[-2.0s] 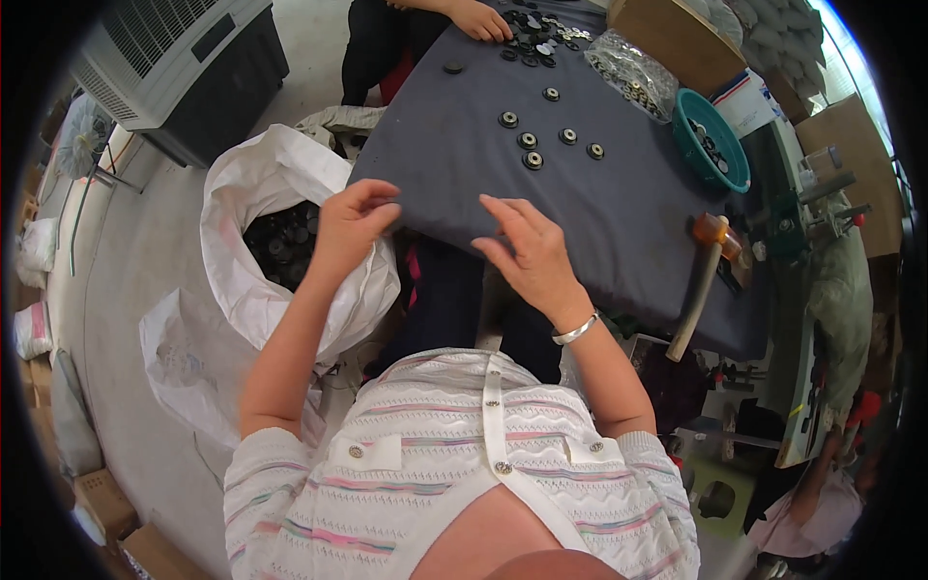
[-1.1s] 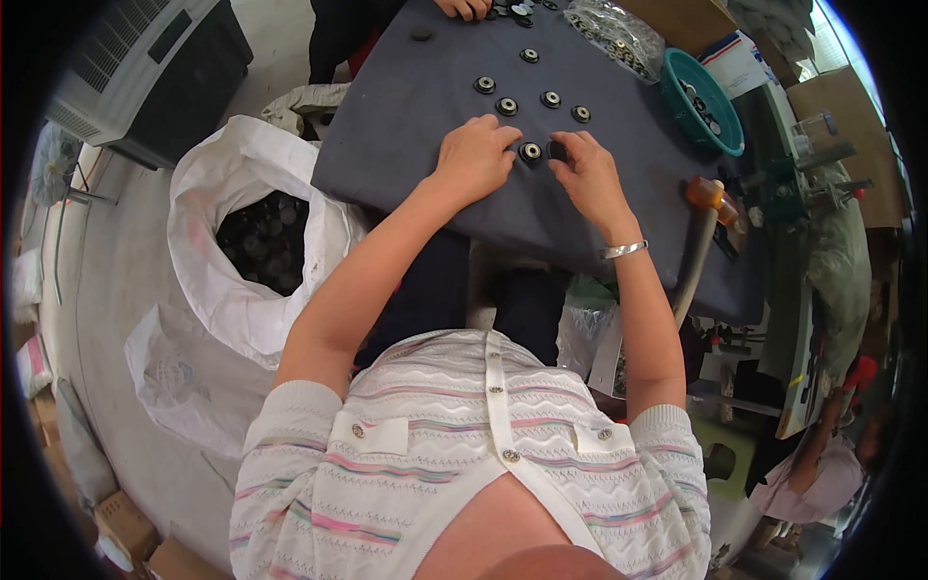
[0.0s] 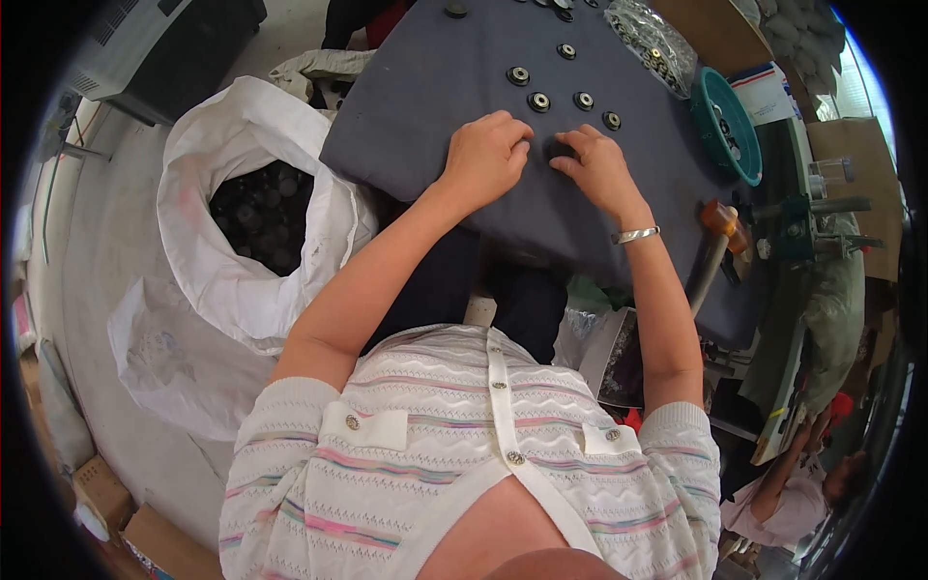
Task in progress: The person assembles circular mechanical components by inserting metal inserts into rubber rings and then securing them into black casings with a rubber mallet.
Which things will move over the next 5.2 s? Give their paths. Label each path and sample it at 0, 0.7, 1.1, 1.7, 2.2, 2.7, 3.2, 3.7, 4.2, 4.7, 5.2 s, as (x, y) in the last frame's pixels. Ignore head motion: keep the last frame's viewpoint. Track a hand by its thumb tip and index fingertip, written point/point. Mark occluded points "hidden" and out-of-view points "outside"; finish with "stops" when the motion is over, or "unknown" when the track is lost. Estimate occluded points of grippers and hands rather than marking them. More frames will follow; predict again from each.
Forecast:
black round casing: (558, 148) (606, 197) stops
black round casing: hidden hidden hidden (344, 159) (458, 220) (611, 127) (547, 98) (544, 95) (568, 149) (573, 174) (573, 174)
left hand: (524, 142)/(527, 137) (276, 165)/(278, 157) (278, 180)/(277, 169) (335, 164)/(343, 155) (464, 229)/(466, 219) (489, 136)/(481, 137) (486, 143)/(483, 143) (487, 143)/(486, 142) (302, 133)/(301, 130) (282, 186)/(279, 182) (461, 149)/(479, 156)
right hand: (558, 163)/(559, 137) (603, 206)/(609, 183) (571, 194)/(589, 183) (448, 187)/(436, 198) (472, 218)/(448, 233) (603, 136)/(605, 120) (547, 109)/(546, 90) (546, 106)/(540, 85) (573, 156)/(573, 135) (587, 178)/(596, 146) (465, 184)/(459, 140)

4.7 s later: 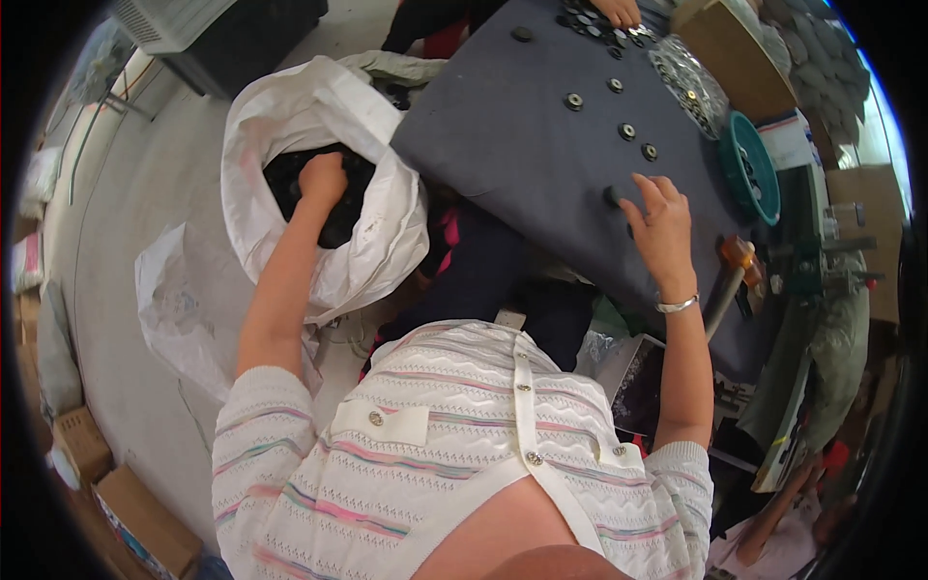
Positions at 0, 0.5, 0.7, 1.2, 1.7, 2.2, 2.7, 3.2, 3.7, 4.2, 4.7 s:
black round casing: hidden hidden (566, 145) (583, 103) (584, 101) (578, 101) (576, 99) (589, 135) (586, 146) stops
black round casing: hidden hidden hidden hidden hidden hidden hidden hidden (338, 181) (486, 174) (563, 197)
left hand: (338, 170)/(336, 166) (530, 157)/(544, 166) (545, 142)/(555, 153) (537, 151)/(539, 141) (535, 152)/(539, 144) (536, 153)/(540, 145) (537, 158)/(538, 147) (364, 147)/(364, 135) (353, 196)/(350, 173) (476, 189)/(496, 158) (547, 192)/(581, 182)
right hand: (630, 201)/(640, 174) (531, 187)/(534, 147) (570, 158)/(573, 125) (585, 108)/(584, 90) (586, 106)/(580, 88) (581, 108)/(575, 89) (574, 103)/(571, 91) (589, 145)/(586, 123) (589, 169)/(593, 134) (509, 171)/(482, 178) (574, 189)/(551, 182)

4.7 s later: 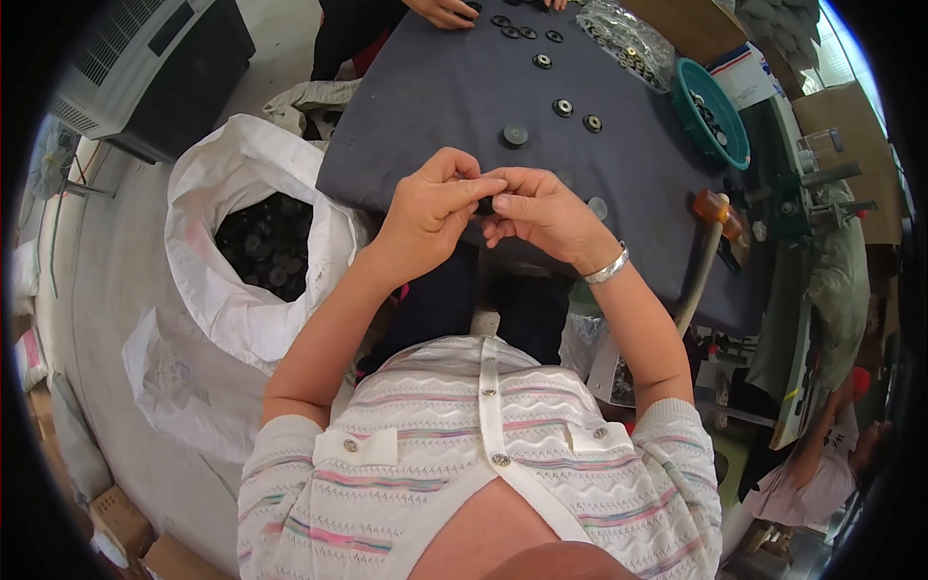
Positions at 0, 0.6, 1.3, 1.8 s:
black round casing: (487, 203) (583, 102) (563, 103) (556, 133)
left hand: (471, 202)/(502, 183) (466, 164)/(467, 153) (460, 166)/(463, 159) (282, 198)/(286, 187)
right hand: (496, 192)/(472, 190) (580, 115)/(576, 90) (566, 114)/(560, 96) (561, 145)/(554, 119)

